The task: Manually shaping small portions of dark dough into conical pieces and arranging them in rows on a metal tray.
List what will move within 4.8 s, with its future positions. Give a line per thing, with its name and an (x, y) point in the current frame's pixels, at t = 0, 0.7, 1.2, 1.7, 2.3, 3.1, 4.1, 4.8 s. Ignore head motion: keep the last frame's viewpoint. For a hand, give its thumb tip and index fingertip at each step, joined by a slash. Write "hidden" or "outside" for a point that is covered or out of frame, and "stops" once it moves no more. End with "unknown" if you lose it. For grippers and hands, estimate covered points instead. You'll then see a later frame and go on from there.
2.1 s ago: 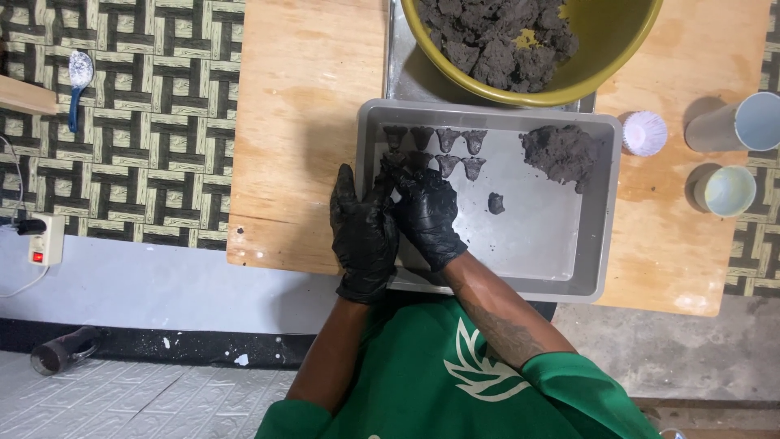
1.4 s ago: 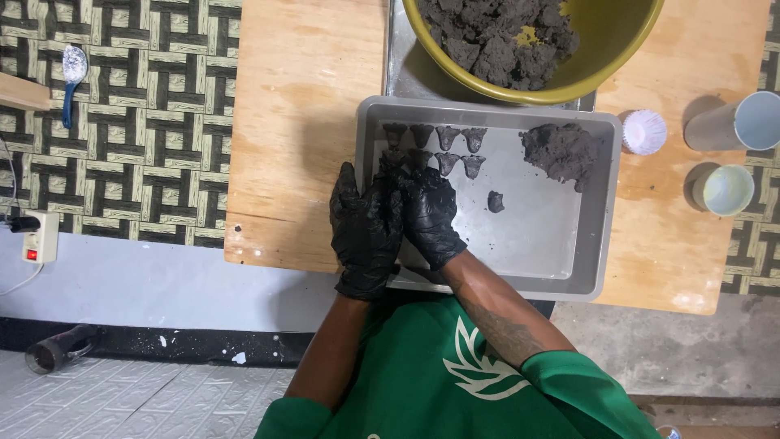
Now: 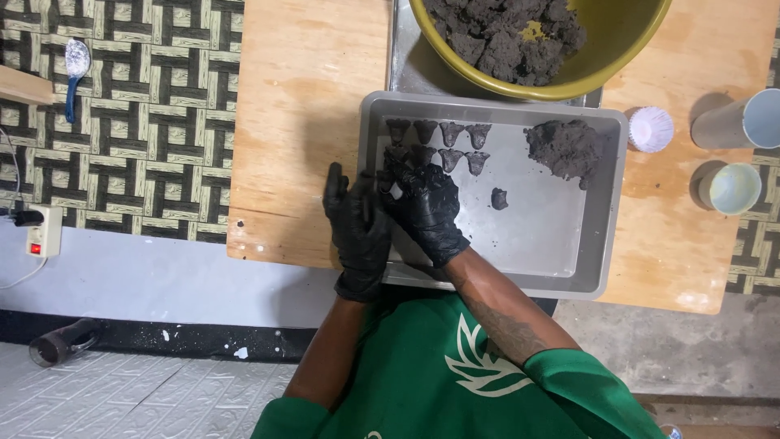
bell-shaped metal cookie cutter: (394, 190) (443, 196) (451, 203) (448, 204) (446, 203) (451, 204) stops
left hand: (381, 190)/(366, 172) (394, 202)/(373, 180) (405, 207)/(377, 182) (405, 204)/(376, 174) (402, 182)/(378, 178) (400, 200)/(379, 182) (418, 205)/(388, 167) (429, 208)/(398, 165)
right hand: (379, 180)/(392, 170) (421, 211)/(445, 189) (441, 218)/(462, 194) (434, 219)/(453, 189) (429, 215)/(450, 186) (437, 217)/(457, 188) (434, 219)/(454, 190) (432, 222)/(453, 193)

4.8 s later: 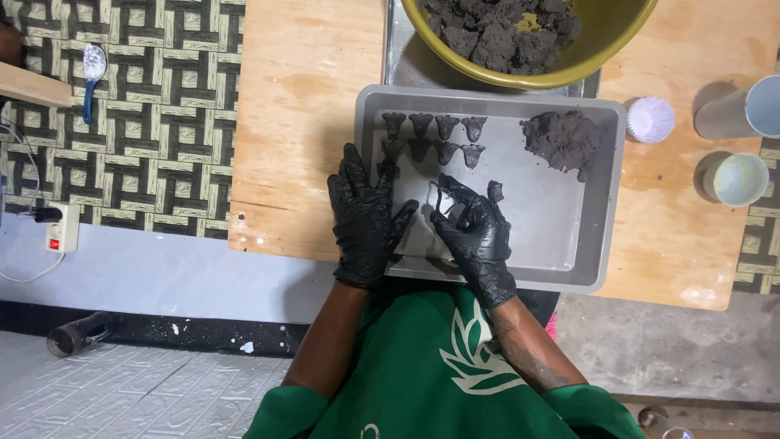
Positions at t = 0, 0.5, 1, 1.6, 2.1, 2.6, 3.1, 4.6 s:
bell-shaped metal cookie cutter: (439, 199) (452, 200) (449, 199) (448, 199) (448, 199) (448, 199) (452, 235) hidden
left hand: (421, 198)/(390, 156) (425, 204)/(390, 158) (408, 208)/(392, 172) (404, 211)/(391, 174) (398, 201)/(375, 173) (394, 178)/(373, 174) (396, 184)/(374, 173) (508, 224)/(519, 186)
right hand: (422, 212)/(442, 183) (440, 210)/(460, 181) (439, 213)/(457, 187) (440, 213)/(455, 185) (439, 212)/(452, 188) (440, 212)/(453, 190) (446, 250)/(452, 205) (507, 237)/(522, 203)

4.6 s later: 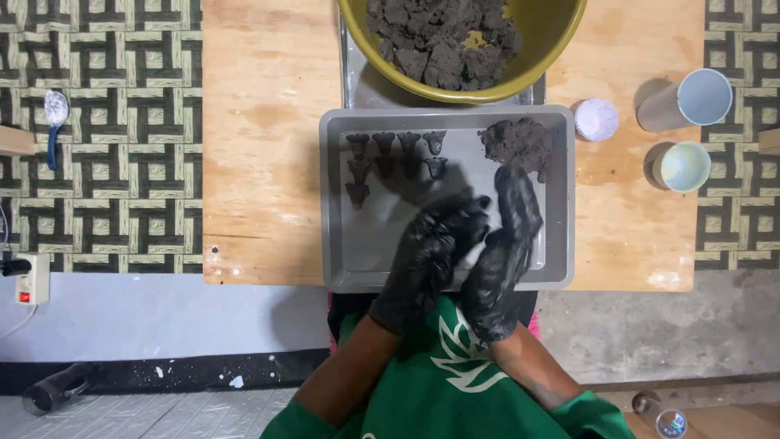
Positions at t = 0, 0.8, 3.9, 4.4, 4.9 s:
left hand: (470, 232)/(477, 194) (378, 195)/(425, 178) (418, 256)/(416, 254) (452, 187)/(486, 152) (385, 198)/(451, 176)
right hand: (469, 245)/(480, 211) (418, 254)/(429, 237) (472, 233)/(462, 189) (467, 216)/(445, 178) (443, 254)/(453, 241)

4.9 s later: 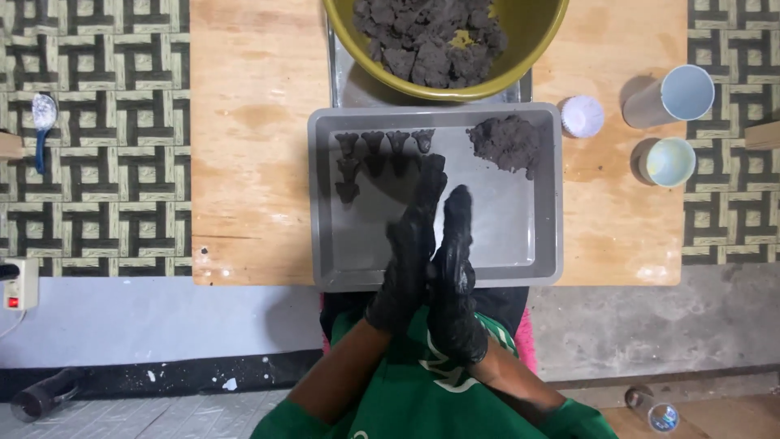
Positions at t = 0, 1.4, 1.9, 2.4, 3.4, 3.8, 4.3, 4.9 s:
bell-shaped metal cookie cutter: hidden hidden hidden hidden (431, 247) (427, 249) (422, 237) (417, 223)
left hand: (379, 189)/(444, 166) (432, 237)/(443, 207) (411, 208)/(441, 171) (420, 216)/(409, 182) (386, 226)/(386, 205) (436, 250)/(430, 228) (425, 232)/(420, 206) (418, 242)/(399, 220)
right hand: (439, 250)/(449, 237) (476, 232)/(486, 239) (464, 256)/(467, 231) (469, 192)/(451, 155) (490, 200)/(488, 174) (481, 224)/(486, 185) (461, 204)/(467, 196) (462, 206)/(466, 194)

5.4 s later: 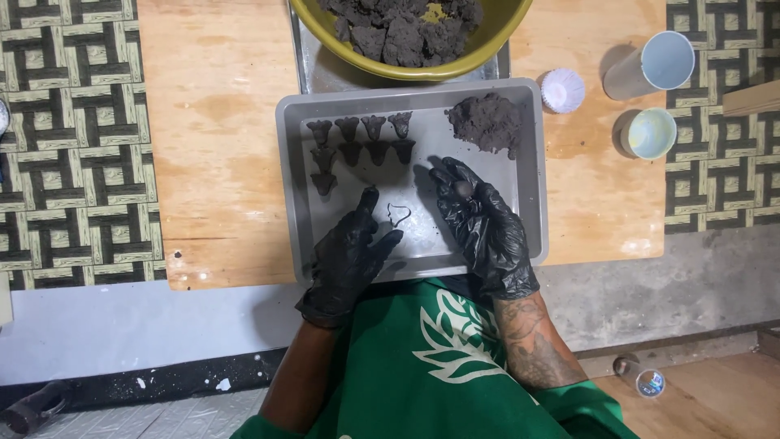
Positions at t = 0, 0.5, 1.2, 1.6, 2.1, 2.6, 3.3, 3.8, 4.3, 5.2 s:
small lump of dark dough: (462, 189) (436, 201) (405, 215) (396, 207) hidden hidden hidden hidden hidden (404, 211)
left hand: (407, 230)/(379, 222) (392, 229)/(373, 224) (399, 225)/(391, 192) (393, 223)/(389, 193) (401, 202)/(396, 181) (460, 222)/(464, 169) (470, 240)/(470, 172) (424, 181)/(420, 145) (402, 230)/(390, 205) (406, 223)/(397, 196)
right hand: (473, 181)/(455, 157) (426, 207)/(436, 183) (402, 219)/(401, 194) (408, 215)/(405, 195) (423, 184)/(424, 170) (488, 182)/(490, 168) (501, 165)/(502, 152) (519, 176)/(517, 160) (405, 252)/(403, 201) (416, 214)/(415, 196)

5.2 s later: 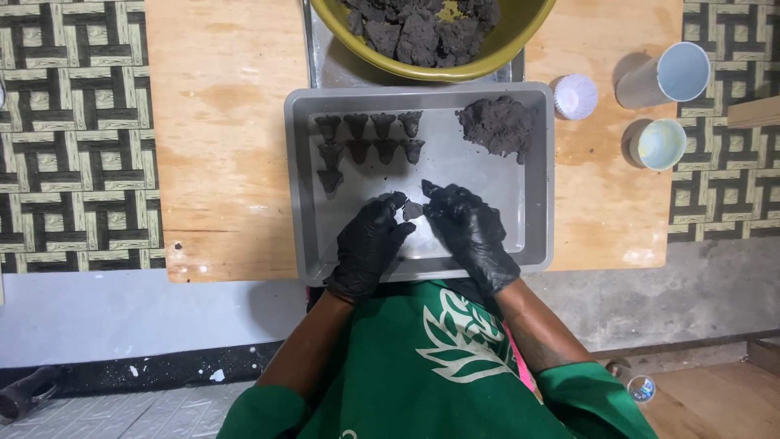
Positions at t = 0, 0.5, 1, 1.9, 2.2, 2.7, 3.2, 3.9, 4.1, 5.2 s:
left hand: (413, 223)/(405, 195) (400, 212)/(410, 209) (402, 210)/(407, 202) (400, 212)/(400, 204) (401, 209)/(396, 207) (401, 205)/(395, 206) (402, 204)/(398, 199) (407, 206)/(403, 202) stops
right hand: (424, 214)/(424, 196) (415, 215)/(415, 208) (408, 205)/(419, 212) (406, 202)/(417, 208) (405, 201)/(418, 203) (407, 201)/(419, 207) (410, 214)/(418, 209) (410, 208)/(418, 207) (411, 204)/(418, 206) (409, 220)/(415, 199)

